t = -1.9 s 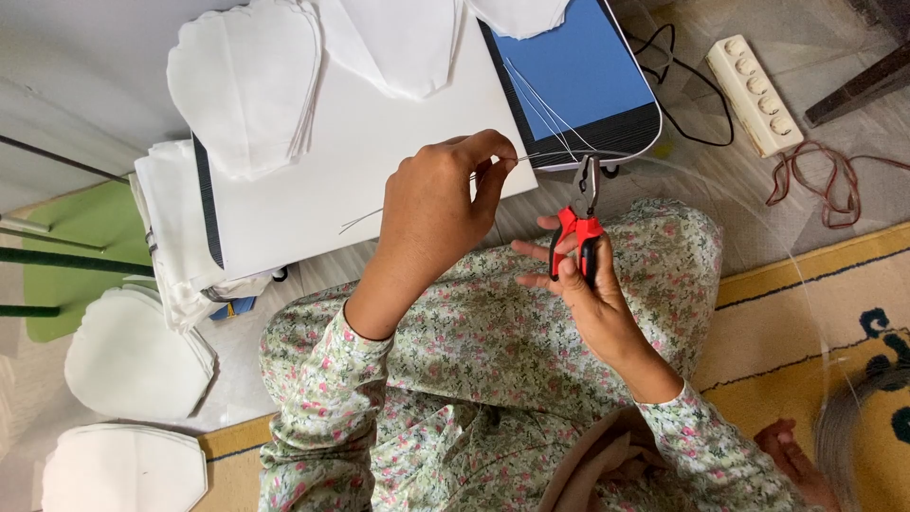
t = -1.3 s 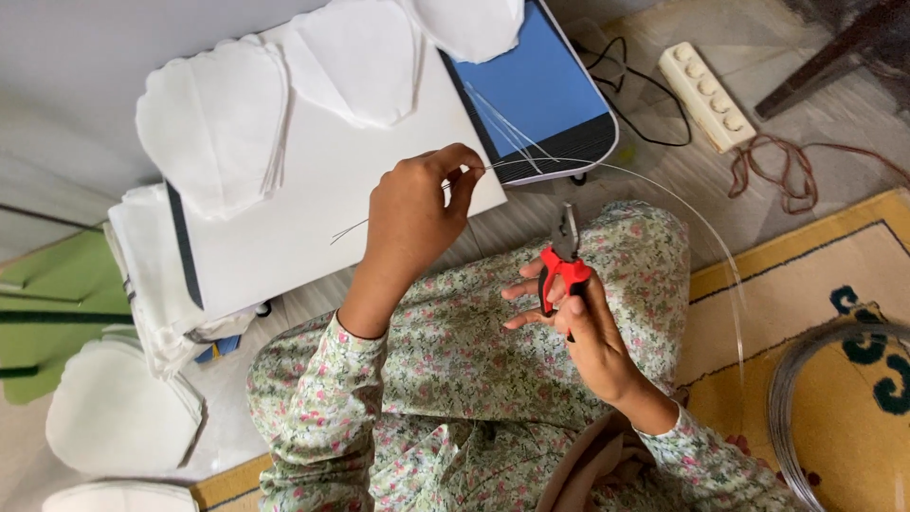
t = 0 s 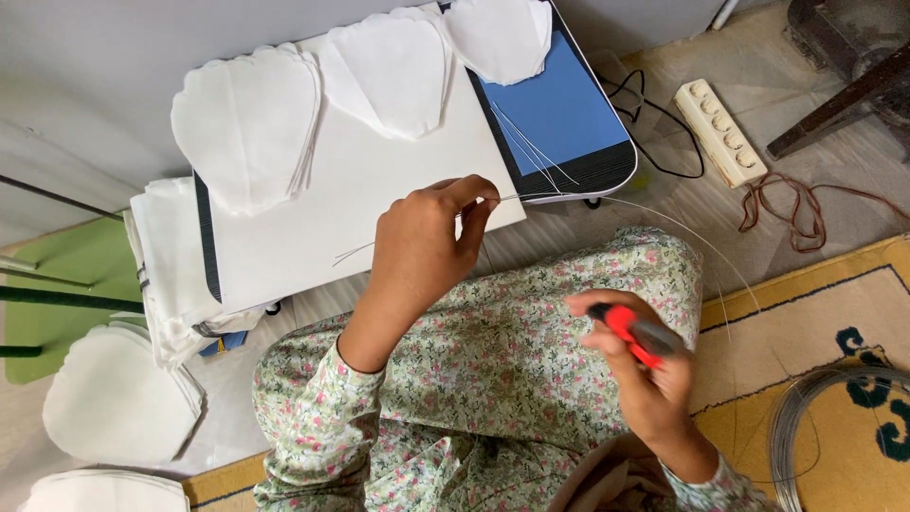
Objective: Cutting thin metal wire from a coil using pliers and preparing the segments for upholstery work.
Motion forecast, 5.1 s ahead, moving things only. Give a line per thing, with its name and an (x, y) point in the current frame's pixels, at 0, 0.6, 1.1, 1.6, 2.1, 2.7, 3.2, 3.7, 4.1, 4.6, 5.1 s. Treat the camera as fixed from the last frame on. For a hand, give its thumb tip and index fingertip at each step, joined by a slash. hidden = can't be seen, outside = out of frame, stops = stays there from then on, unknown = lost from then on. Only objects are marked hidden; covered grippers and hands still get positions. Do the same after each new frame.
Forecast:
red and black pliers: (640, 336) (566, 270) (559, 261) (558, 257) (555, 251) (562, 250) (560, 249) (559, 248) (559, 249) (554, 247) (551, 245)
long wire from coil: (640, 208) (641, 223) (628, 211) (631, 220) (625, 221) (614, 216) (610, 219) (605, 220) (598, 216) (589, 208) (588, 207)
short guide wire segment: (419, 226) (434, 242) (428, 242) (437, 246) (441, 252) stops
left hand: (479, 209)/(496, 202) (501, 227)/(519, 219) (493, 222)/(511, 213) (500, 229)/(522, 219) (497, 236)/(526, 221) (501, 236)/(526, 217) (520, 240)/(535, 218) (524, 241)/(534, 220) (523, 244)/(532, 228) (520, 236)/(523, 223) (515, 233)/(519, 227)
right hand: (607, 336)/(577, 349) (539, 276)/(530, 305) (536, 270)/(529, 275) (537, 265)/(530, 262) (535, 260)/(529, 256) (547, 263)/(531, 271) (546, 263)/(536, 286) (541, 263)/(539, 288) (546, 267)/(544, 285) (546, 264)/(529, 275) (541, 267)/(536, 280)

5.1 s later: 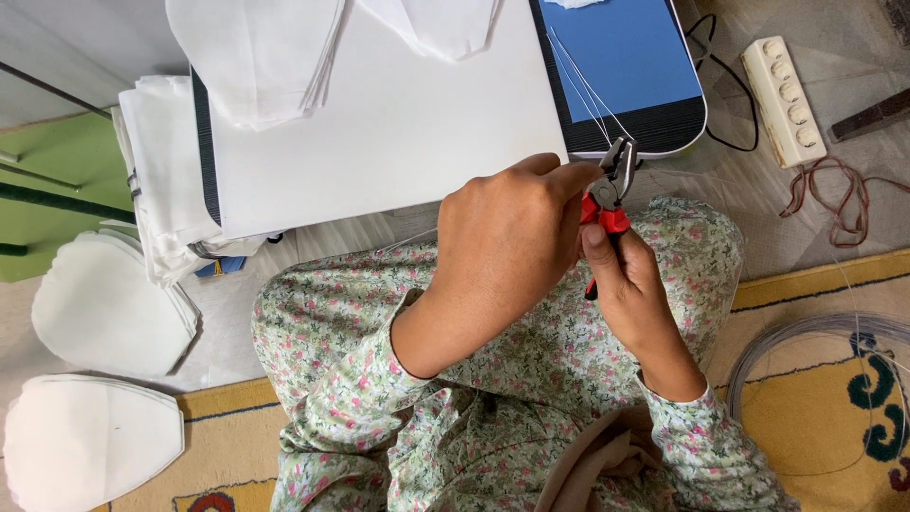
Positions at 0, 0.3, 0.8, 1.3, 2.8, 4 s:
red and black pliers: (607, 210) (605, 209) (604, 205) (599, 201) (572, 202) (595, 227)
long wire from coil: (682, 172) (682, 172) (680, 169) (689, 169) (701, 189) (706, 202)
short guide wire segment: (486, 208) (486, 207) (482, 202) (488, 202) (500, 197) (525, 223)
left hand: (583, 193)/(585, 186) (578, 193)/(587, 178) (562, 183)/(584, 172) (553, 186)/(577, 172) (542, 194)/(562, 178) (571, 213)/(591, 203)
right hand: (593, 234)/(580, 247) (597, 228)/(580, 263) (572, 231)/(604, 202) (559, 219)/(568, 222) (554, 206)/(553, 218) (573, 233)/(575, 241)

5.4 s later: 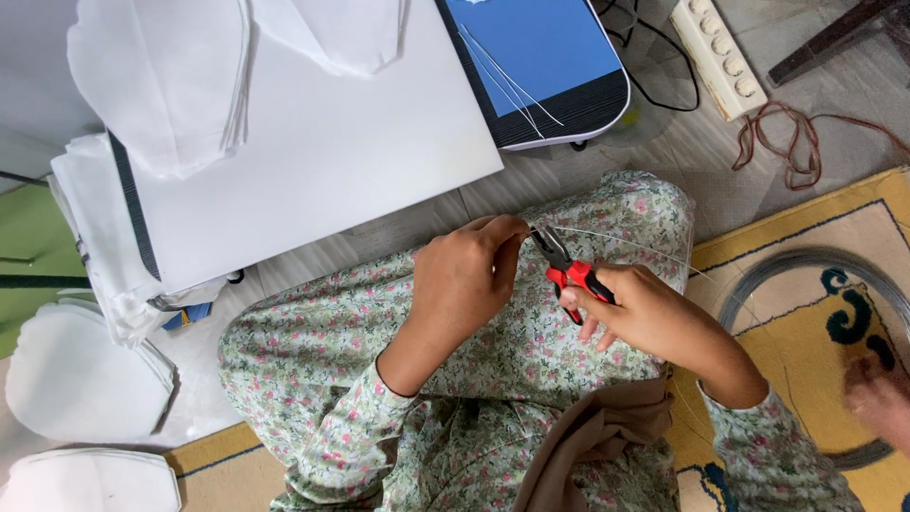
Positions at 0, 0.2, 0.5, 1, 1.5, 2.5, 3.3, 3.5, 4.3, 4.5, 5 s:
red and black pliers: (572, 273) (558, 313) (526, 334) stops
long wire from coil: (633, 245) (619, 219) (618, 218) (552, 218) (538, 165) (664, 76) (641, 86) (630, 84) (606, 81) (590, 92) (481, 107)
short guide wire segment: (469, 249) (463, 232) (450, 223) (435, 236) (492, 194) (510, 74) (509, 77) (507, 69) (497, 91) (493, 113) (493, 113)
short thin wire segment: hidden hidden hidden (439, 233) (497, 188) (511, 81) (509, 82) (508, 75) (500, 91) stops
left hand: (508, 238)/(524, 226) (498, 225)/(514, 214) (486, 218)/(510, 206) (498, 228)/(523, 225) (502, 191)/(511, 195) (480, 25)/(474, 33) (482, 29)/(461, 26) (473, 19)/(466, 20) (465, 42)/(465, 38) (462, 48)/(442, 33) (606, 157)/(627, 147)
right hand: (568, 296)/(568, 298) (568, 326)/(567, 320) (533, 325)/(517, 306) (586, 213)/(568, 210) (559, 171)/(550, 162) (685, 76)/(677, 72) (660, 85)/(650, 83) (650, 83)/(639, 84) (622, 80)/(613, 79) (606, 91)/(594, 92) (488, 92)/(473, 107)

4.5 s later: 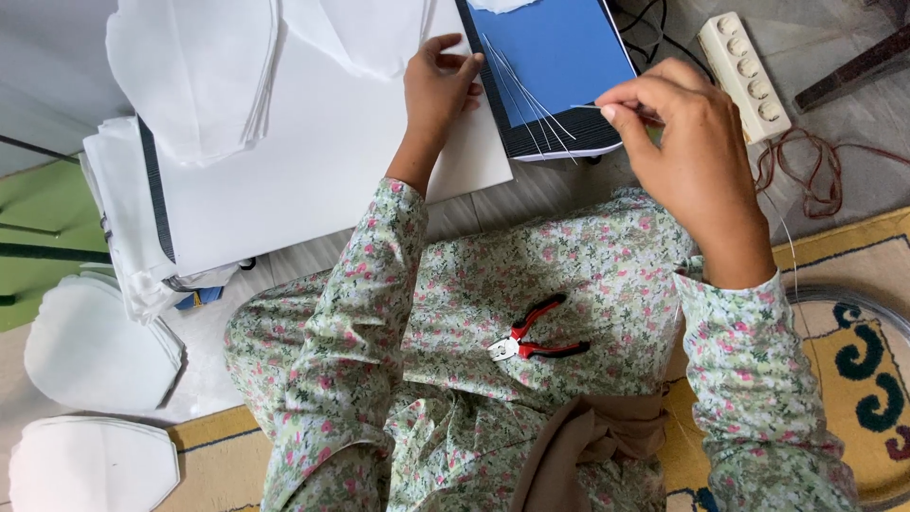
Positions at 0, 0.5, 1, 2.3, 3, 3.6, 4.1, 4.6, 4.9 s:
long wire from coil: (597, 107) (490, 114) (520, 222) (501, 226) (499, 229) (498, 228) (496, 231) (493, 233) (489, 236)
pair of wire segments: (535, 98) (535, 98) (535, 98) (540, 50) (534, 57) (552, 62) (572, 75) (561, 61) (562, 66)
left hand: (479, 55)/(462, 38) (610, 172)/(631, 163) (515, 212)/(538, 212) (498, 224)/(517, 229) (497, 229)/(520, 233) (496, 229)/(519, 233) (494, 230)/(515, 233) (493, 235)/(514, 238) (487, 235)/(508, 240)
right hand: (613, 107)/(601, 107) (499, 100)/(484, 113) (555, 130)/(560, 115) (540, 86)/(543, 90) (528, 98)/(529, 101) (560, 69)/(560, 69) (576, 62)/(570, 60) (566, 66)/(568, 67) (592, 63)/(583, 51)

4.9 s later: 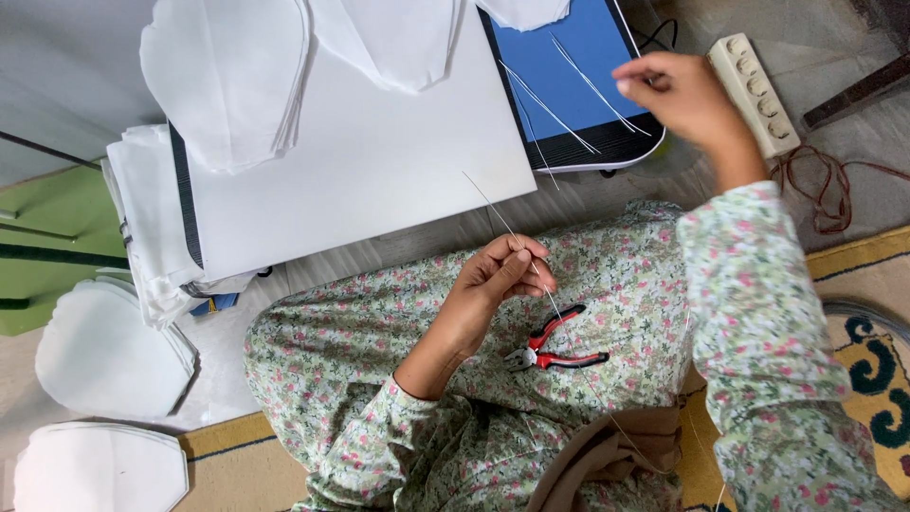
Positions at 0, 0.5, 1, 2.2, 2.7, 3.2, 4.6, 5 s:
long wire from coil: (528, 253) (534, 257) (534, 260) (519, 240) (538, 238) (515, 204) (502, 222) (506, 226)
left hand: (526, 252)/(545, 258) (535, 259)/(553, 263) (536, 262)/(555, 268) (515, 238)/(540, 232) (540, 241)/(566, 234) (469, 137)/(507, 110) (471, 149)/(480, 144) (476, 152)/(485, 153)
right hand: (621, 88)/(612, 76) (646, 137)/(643, 115) (597, 99)/(605, 89) (551, 150)/(556, 147) (524, 166)/(513, 158) (509, 198)/(492, 183) (540, 148)/(553, 153) (539, 135)/(543, 147)

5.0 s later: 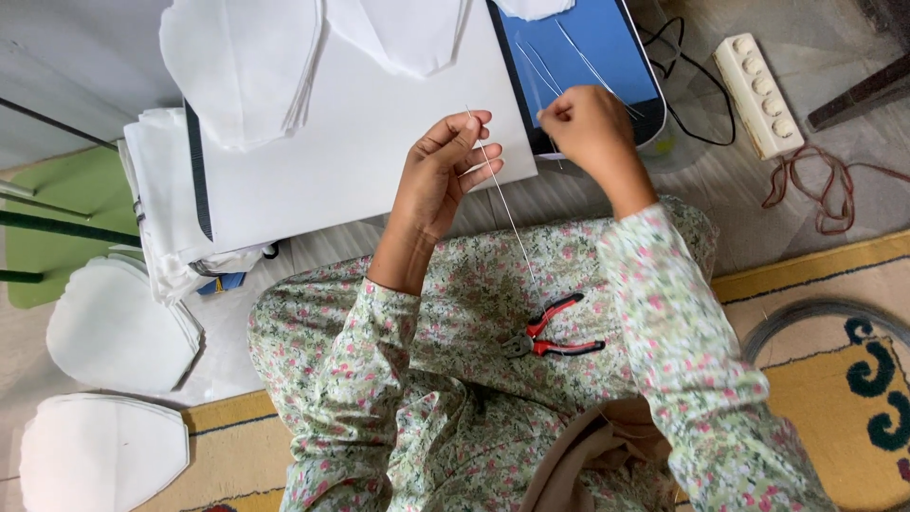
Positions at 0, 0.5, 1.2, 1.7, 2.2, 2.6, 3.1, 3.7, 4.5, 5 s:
red and black pliers: (542, 337) (542, 337) (542, 337) (542, 337) (542, 337) (542, 337) (542, 337) (542, 337) (537, 341) (575, 319)
long wire from coil: (502, 199) (507, 206) (512, 214) (510, 225) (507, 226) (510, 222) (508, 228) (535, 247) (503, 254) (454, 242)
short guide wire segment: (545, 118) (498, 149) (493, 157) (492, 162) (488, 159) (490, 158) (479, 151) (495, 153) (408, 199) (339, 221)
left hand: (475, 125)/(483, 126) (472, 117)/(480, 104) (470, 125)/(479, 97) (472, 127)/(482, 95) (473, 123)/(479, 92) (473, 120)/(481, 93) (463, 111)/(473, 93) (510, 212)/(529, 209) (458, 227)/(481, 234) (411, 230)/(419, 234)
right hand: (538, 116)/(542, 129) (525, 197)/(522, 198) (520, 216)/(522, 210) (518, 223)/(506, 212) (510, 221)/(501, 209) (511, 216)/(506, 207) (497, 211)/(498, 208) (519, 213)/(516, 207) (567, 357)/(555, 324) (600, 341)/(591, 307)

